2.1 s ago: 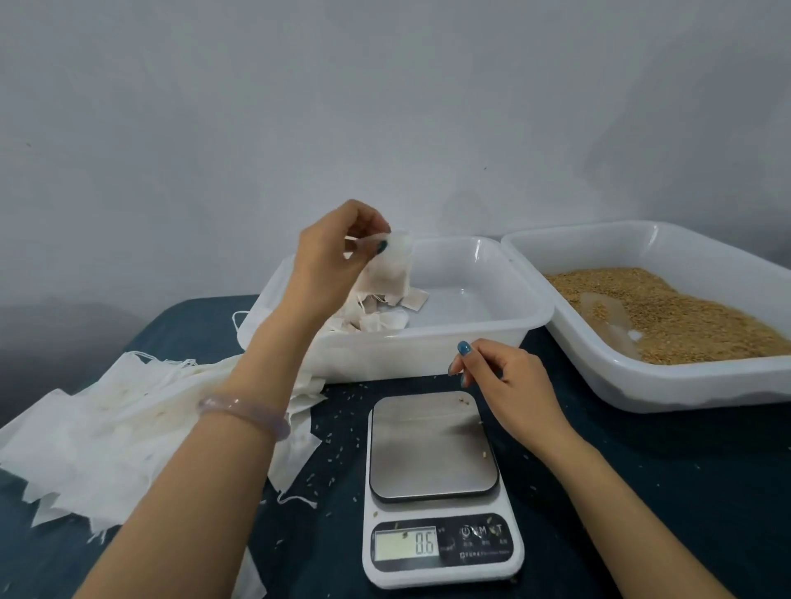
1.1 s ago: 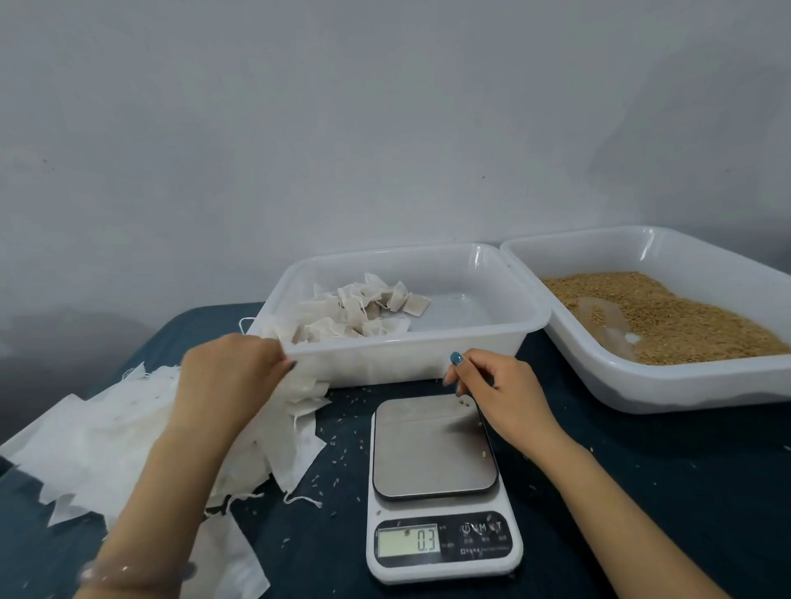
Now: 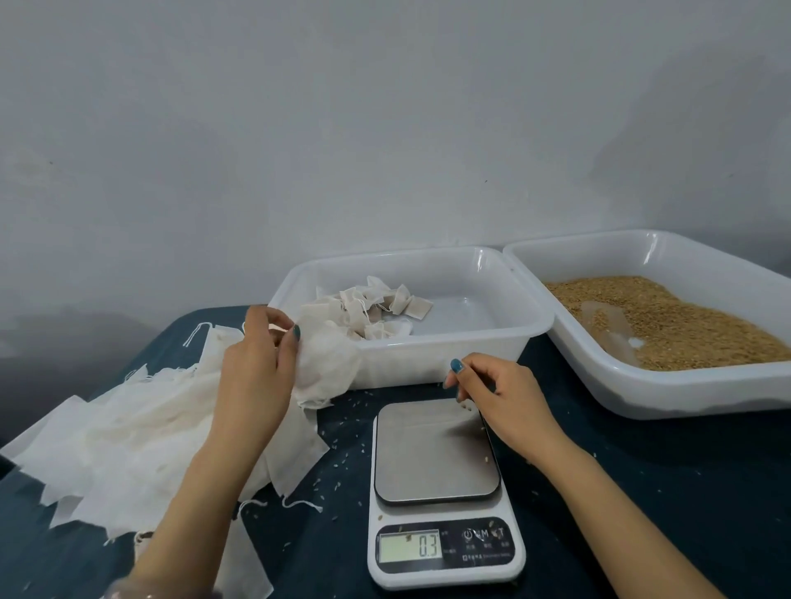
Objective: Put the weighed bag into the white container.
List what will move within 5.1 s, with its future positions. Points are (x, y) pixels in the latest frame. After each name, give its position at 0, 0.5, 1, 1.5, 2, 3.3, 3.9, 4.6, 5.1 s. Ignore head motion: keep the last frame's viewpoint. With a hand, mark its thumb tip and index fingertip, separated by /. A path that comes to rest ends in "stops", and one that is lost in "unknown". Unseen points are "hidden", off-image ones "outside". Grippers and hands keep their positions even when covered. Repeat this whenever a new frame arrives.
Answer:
white drawstring filter bag: (324, 358) (413, 366) (405, 371) (409, 370) (411, 401) (401, 406) stops
clear plastic scoop: (607, 325) (607, 325) (607, 325) (607, 325) (607, 325) (607, 325) (606, 323) (627, 312) (615, 305)
left hand: (291, 328)/(288, 327) (368, 369)/(371, 354) (357, 378)/(366, 370) (359, 383)/(380, 384) (438, 439)/(412, 355) (419, 426)/(408, 395) (412, 419)/(400, 392) (414, 424)/(406, 393) (416, 426)/(407, 394)
right hand: (454, 365)/(445, 384) (452, 353)/(429, 364) (442, 384)/(452, 373) (446, 380)/(423, 363) (441, 408)/(409, 381) (437, 372)/(428, 375) (599, 325)/(624, 340) (647, 346)/(610, 296) (623, 307)/(633, 321)

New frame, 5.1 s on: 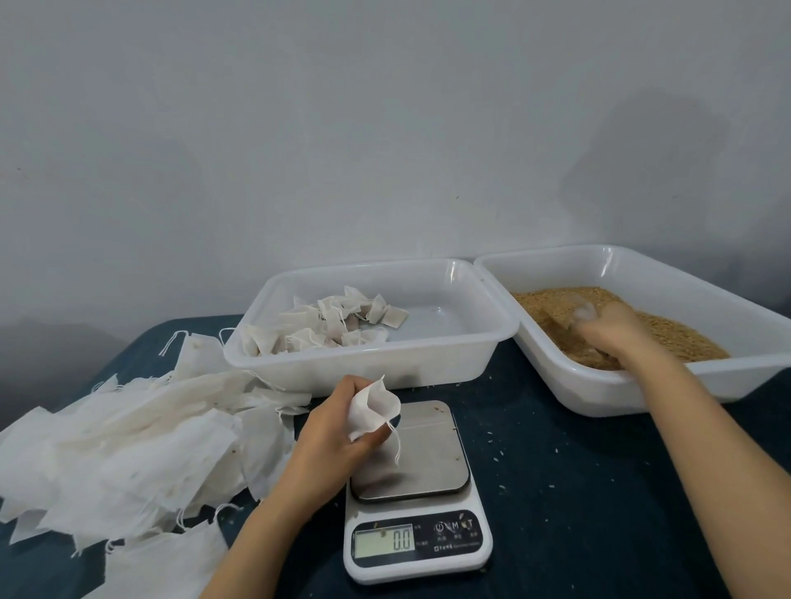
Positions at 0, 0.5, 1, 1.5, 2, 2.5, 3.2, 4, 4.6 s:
white drawstring filter bag: (372, 409) (366, 405) (343, 398) (354, 416) (354, 422) (355, 421) (340, 407) (326, 401) (361, 396)
clear plastic scoop: (572, 311) (534, 273) (433, 355) (420, 386) (400, 383) (404, 376) (418, 370) (564, 329) (568, 332)
left hand: (390, 426)/(382, 396) (382, 420)/(377, 394) (358, 409)/(348, 394) (375, 430)/(366, 402) (391, 426)/(379, 401) (386, 427)/(382, 404) (375, 402)/(373, 392) (322, 359)/(345, 375) (354, 335)/(374, 366)
right hand: (580, 314)/(588, 326) (569, 294)/(567, 295) (525, 353)/(506, 334) (499, 363)/(480, 341) (465, 327)/(454, 309) (477, 312)/(469, 291) (519, 345)/(516, 326) (599, 325)/(585, 317) (382, 387)/(370, 361)

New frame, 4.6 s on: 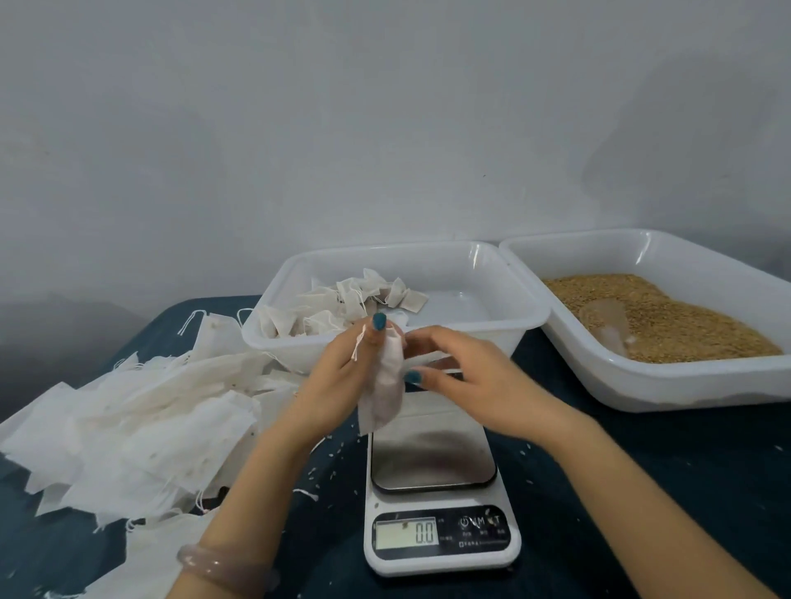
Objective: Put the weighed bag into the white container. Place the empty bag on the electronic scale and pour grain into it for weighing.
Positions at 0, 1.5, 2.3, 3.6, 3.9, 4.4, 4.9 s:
white drawstring filter bag: (383, 383) (422, 410) (426, 412) (396, 284) (392, 312) (395, 318) (387, 316)
left hand: (377, 318)/(397, 352) (404, 381)/(404, 355) (418, 379)/(409, 383) (383, 258)/(383, 242) (381, 307)/(397, 294) (385, 305)/(390, 310) (321, 324)/(307, 341)
right hand: (406, 374)/(393, 347) (454, 364)/(449, 366) (455, 363)/(448, 366) (488, 337)/(476, 343) (485, 341)/(471, 347) (481, 347)/(468, 352) (478, 351)/(464, 355)

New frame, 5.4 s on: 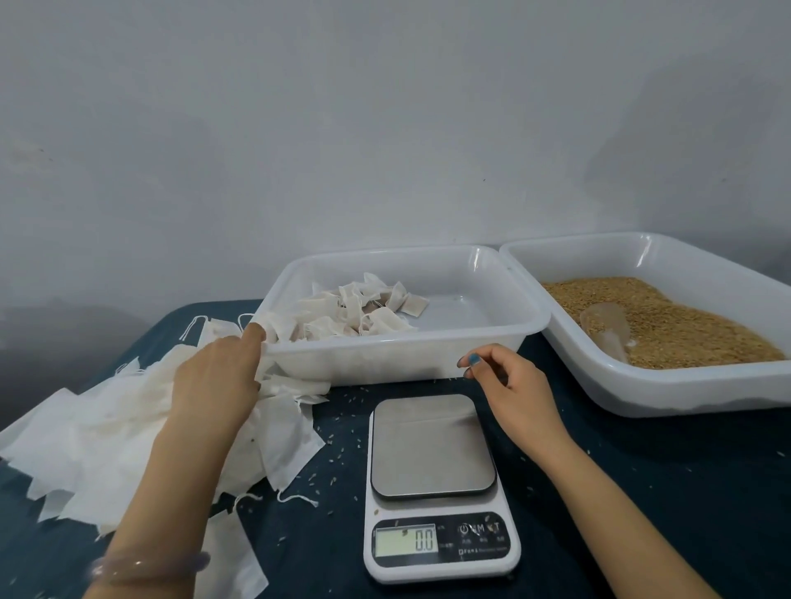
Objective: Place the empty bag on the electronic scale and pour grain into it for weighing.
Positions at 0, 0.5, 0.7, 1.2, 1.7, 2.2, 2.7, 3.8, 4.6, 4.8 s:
white drawstring filter bag: hidden hidden hidden (272, 359) (410, 356) (430, 367) (429, 390) (426, 390) (417, 399) (419, 400)
left hand: (245, 374)/(253, 333) (223, 356)/(236, 332) (244, 359)/(252, 344) (253, 317)/(244, 325) (354, 318)/(359, 329) (398, 350)/(389, 347) (416, 372)/(415, 349) (414, 371)/(426, 372) (443, 397)/(421, 380) (440, 399)/(409, 391)
right hand: (475, 361)/(461, 365) (471, 362)/(459, 366) (472, 362)/(460, 367) (473, 360)/(460, 365) (444, 362)/(432, 357) (450, 366)/(444, 368) (459, 351)/(450, 342) (449, 371)/(441, 342) (440, 380)/(438, 380) (436, 384)/(440, 386)

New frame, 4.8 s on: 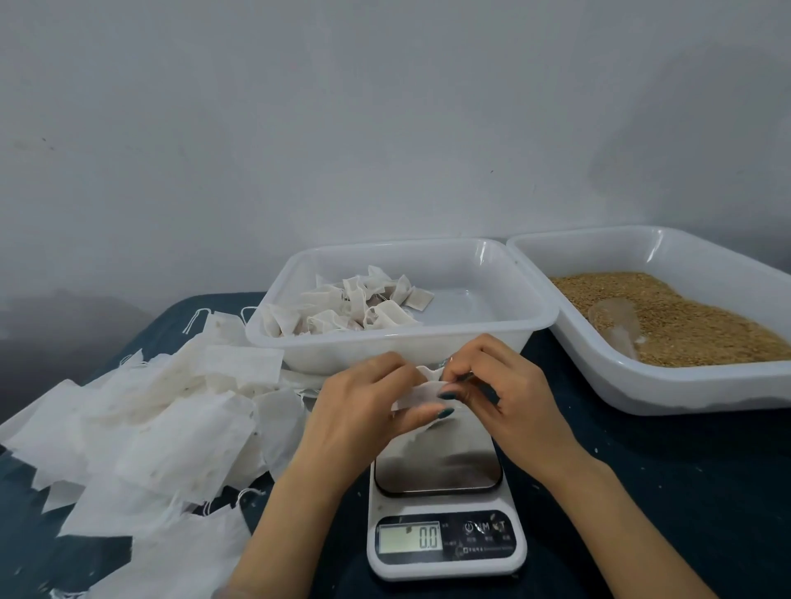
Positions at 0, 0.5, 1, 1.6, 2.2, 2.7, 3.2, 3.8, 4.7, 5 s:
white drawstring filter bag: (424, 396) (433, 376) (428, 377) (426, 389) (422, 392) (412, 378) (402, 374) stops
clear plastic scoop: (615, 322) (615, 322) (615, 322) (615, 322) (615, 322) (615, 322) (609, 316) (626, 307) (609, 308) (591, 259)
left hand: (446, 396)/(414, 386) (430, 395)/(426, 364) (430, 399)/(436, 348) (458, 418)/(447, 329) (449, 408)/(446, 380) (439, 385)/(429, 369) (426, 382)/(418, 368) (428, 385)/(423, 371) (428, 385)/(422, 372) (424, 386)/(418, 375)
right hand: (442, 380)/(446, 382) (433, 379)/(449, 370) (433, 381)/(437, 370) (426, 398)/(427, 394) (430, 388)/(426, 385) (503, 301)/(491, 297) (611, 334)/(625, 331) (648, 328)/(623, 298) (623, 304)/(621, 319) (616, 288)/(624, 288)

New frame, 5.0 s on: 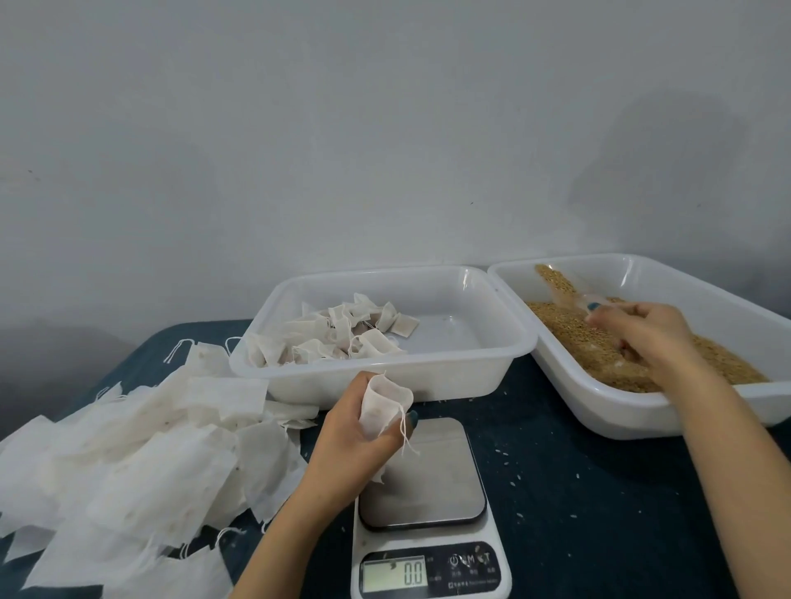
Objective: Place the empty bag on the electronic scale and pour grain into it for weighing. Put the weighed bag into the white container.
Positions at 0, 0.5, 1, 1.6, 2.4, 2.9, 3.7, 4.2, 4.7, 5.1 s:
white drawstring filter bag: (384, 409) (362, 414) (362, 427) (374, 441) (366, 440) (362, 439) (336, 432) (384, 431) (421, 457) (411, 450)
clear plastic scoop: (565, 288) (461, 336) (437, 398) (431, 392) (426, 389) (436, 382) (553, 302) (564, 336) (580, 348) (580, 348)
left hand: (408, 415)/(401, 406) (386, 425)/(377, 406) (386, 444)/(383, 412) (415, 450)/(406, 430) (412, 443)/(398, 433) (408, 436)/(396, 421) (339, 380)/(353, 406) (386, 379)/(382, 404) (407, 413)/(400, 417) (394, 389)/(393, 382)
right hand: (589, 316)/(597, 315) (539, 338)/(518, 322) (516, 381)/(495, 366) (487, 346)/(472, 327) (504, 339)/(475, 314) (533, 349)/(513, 326) (599, 318)/(603, 308) (590, 347)/(565, 339) (442, 407)/(422, 404) (454, 396)/(440, 400)

